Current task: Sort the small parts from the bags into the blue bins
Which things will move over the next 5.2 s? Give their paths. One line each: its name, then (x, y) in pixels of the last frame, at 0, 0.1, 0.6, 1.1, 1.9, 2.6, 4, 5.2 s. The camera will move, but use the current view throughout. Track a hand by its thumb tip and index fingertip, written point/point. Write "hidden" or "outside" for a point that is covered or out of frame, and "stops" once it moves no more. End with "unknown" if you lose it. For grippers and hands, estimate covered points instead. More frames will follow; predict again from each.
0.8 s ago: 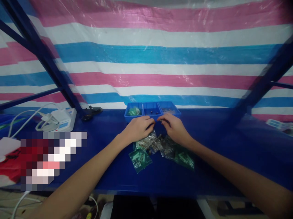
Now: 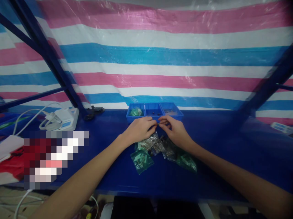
small black part: (158, 123) (158, 123) (159, 123) (159, 123) (158, 123) (157, 108) hidden hidden
left hand: (156, 127)/(156, 127) (156, 127)/(157, 126) (159, 128)/(158, 126) (158, 125)/(157, 124) (157, 126)/(157, 124) (149, 119)/(150, 118) (151, 121)/(152, 121) (157, 126)/(156, 124)
right hand: (161, 125)/(159, 122) (160, 125)/(159, 122) (159, 124)/(159, 124) (160, 124)/(157, 126) (159, 124)/(158, 125) (159, 111)/(155, 109) (163, 134)/(161, 138) (164, 122)/(162, 125)

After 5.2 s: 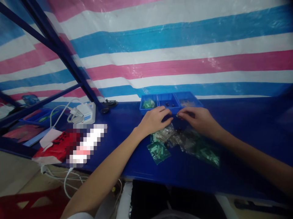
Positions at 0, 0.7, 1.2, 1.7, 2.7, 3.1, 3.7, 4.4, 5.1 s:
small black part: (177, 116) (176, 117) (174, 117) (177, 117) (176, 114) (175, 116) (173, 106) hidden hidden
left hand: (172, 118)/(171, 115) (176, 120)/(174, 118) (173, 120)/(172, 122) (177, 120)/(175, 119) (176, 118)/(172, 118) (176, 117)/(172, 121) (166, 114)/(165, 115) (168, 116)/(168, 116) (168, 116)/(168, 116)
right hand: (180, 113)/(178, 117) (178, 118)/(176, 119) (178, 119)/(176, 119) (179, 116)/(177, 121) (179, 117)/(175, 116) (177, 119)/(179, 123) (174, 109)/(173, 109) (178, 129)/(178, 132) (179, 123)/(180, 127)

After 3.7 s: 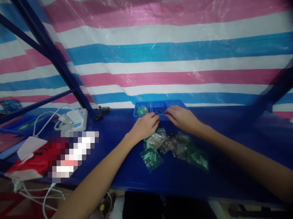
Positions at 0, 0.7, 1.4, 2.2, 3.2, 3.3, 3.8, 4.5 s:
small black part: hidden hidden (169, 129) (166, 122) stops
left hand: (159, 121)/(158, 121) (161, 123)/(161, 123) (161, 123)/(161, 123) (167, 126)/(164, 125) (165, 123)/(169, 120) (166, 123)/(169, 120) (166, 122)/(167, 120) (169, 126)/(164, 127)
right hand: (166, 115)/(165, 116) (171, 135)/(171, 138) (171, 129)/(172, 133) (167, 124)/(167, 123) (168, 123)/(166, 124) (168, 123)/(167, 125) (168, 122)/(167, 123) (171, 122)/(167, 123)

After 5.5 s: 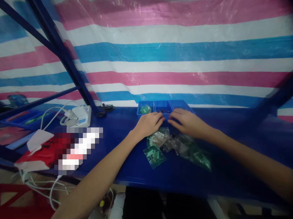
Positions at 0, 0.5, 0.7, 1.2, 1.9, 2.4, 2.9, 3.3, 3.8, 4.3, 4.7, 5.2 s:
small black part: hidden hidden hidden (173, 125) (171, 123) (171, 120) (172, 120) (172, 120) (172, 121) (167, 106) hidden hidden
left hand: (164, 119)/(161, 120) (165, 123)/(164, 124) (166, 124)/(164, 125) (168, 127)/(164, 127) (172, 127)/(167, 127) (172, 123)/(170, 122) (173, 124)/(172, 121) (171, 123)/(171, 121) (171, 123)/(172, 120) (162, 122)/(163, 120) (164, 135)/(162, 128) (166, 132)/(165, 131)
right hand: (168, 121)/(169, 121) (173, 134)/(172, 135) (173, 134)/(172, 136) (173, 127)/(175, 128) (174, 124)/(170, 123) (173, 124)/(171, 120) (175, 122)/(173, 127) (174, 123)/(172, 123) (174, 122)/(173, 126) (169, 107)/(166, 106) (171, 128)/(167, 128) (172, 127)/(167, 129)

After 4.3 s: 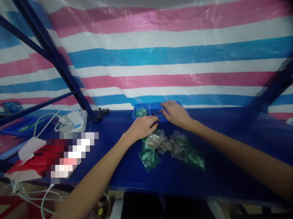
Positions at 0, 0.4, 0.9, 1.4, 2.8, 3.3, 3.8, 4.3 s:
small clear plastic bag of parts: hidden (159, 133) (161, 133) (160, 124) (168, 120) stops
left hand: (157, 124)/(159, 122) (160, 137)/(157, 130) (161, 134)/(160, 133) (159, 119)/(157, 121) (162, 127)/(171, 114) (162, 123)/(165, 121) (165, 125)/(167, 117) (165, 123)/(168, 116)
right hand: (163, 109)/(160, 108) (166, 130)/(162, 130) (167, 129)/(163, 131) (169, 124)/(164, 120) (169, 121)/(168, 122) (167, 122)/(167, 118) (168, 123)/(169, 125) (169, 123)/(168, 124)

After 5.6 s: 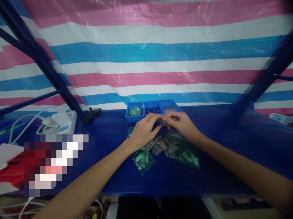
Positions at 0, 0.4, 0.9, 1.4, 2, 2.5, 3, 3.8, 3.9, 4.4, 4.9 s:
small clear plastic bag of parts: (164, 117) (162, 116) (170, 110) stops
small green plastic bag of parts: hidden hidden (151, 136) (150, 134) (152, 127) (157, 121) (159, 119) stops
left hand: (161, 125)/(163, 118) (159, 122)/(161, 119) (155, 122)/(158, 120) (151, 130)/(153, 130) (152, 120)/(153, 121) (152, 118)/(157, 112) (153, 123)/(160, 117) (155, 119)/(155, 118) (156, 120)/(155, 119) (154, 119)/(151, 121) (156, 119)/(157, 114)
right hand: (162, 118)/(166, 123) (163, 116)/(162, 120) (174, 109)/(172, 107) (159, 132)/(157, 134) (159, 128)/(156, 126) (162, 120)/(160, 118) (163, 118)/(162, 116) (164, 118)/(163, 118) (164, 118)/(163, 119) (164, 120)/(162, 118) (163, 119)/(164, 121)

